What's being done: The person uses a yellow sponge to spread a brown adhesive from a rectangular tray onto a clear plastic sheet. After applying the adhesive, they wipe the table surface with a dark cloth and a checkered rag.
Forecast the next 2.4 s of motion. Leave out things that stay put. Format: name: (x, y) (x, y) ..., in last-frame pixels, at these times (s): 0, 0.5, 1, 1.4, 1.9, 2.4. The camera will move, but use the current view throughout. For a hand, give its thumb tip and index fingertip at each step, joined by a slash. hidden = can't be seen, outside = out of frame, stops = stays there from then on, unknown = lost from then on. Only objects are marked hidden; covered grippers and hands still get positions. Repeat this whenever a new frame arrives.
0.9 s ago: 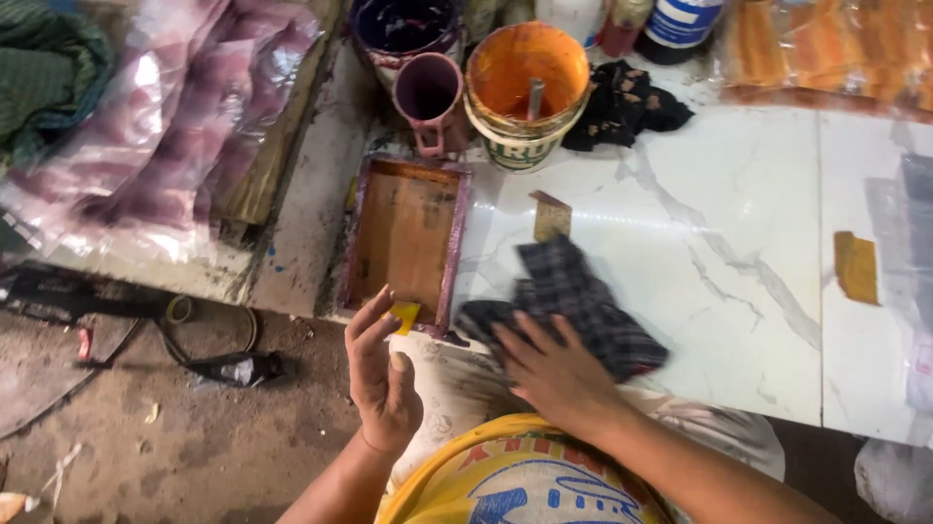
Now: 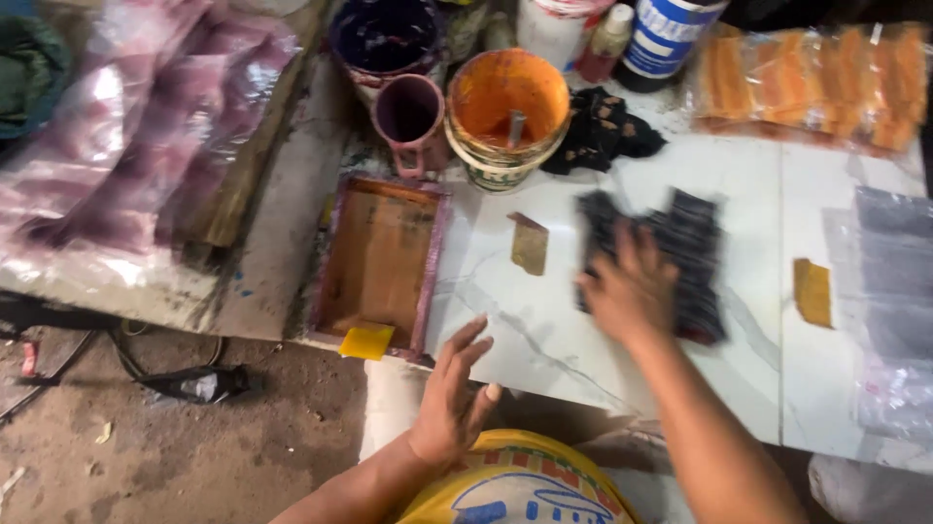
dark checkered rag: (659, 265) (703, 335) (638, 230) (669, 274) (765, 214) (728, 350)
left hand: (494, 391)/(489, 344) (542, 333)/(513, 276) (545, 334)/(516, 275) (546, 342)/(523, 277) (548, 336)/(520, 275) (539, 339)/(515, 276)
right hand: (581, 280)/(592, 260) (622, 352)/(630, 313) (559, 232)/(574, 198) (592, 288)/(602, 250) (685, 194)/(709, 176) (640, 351)/(658, 333)

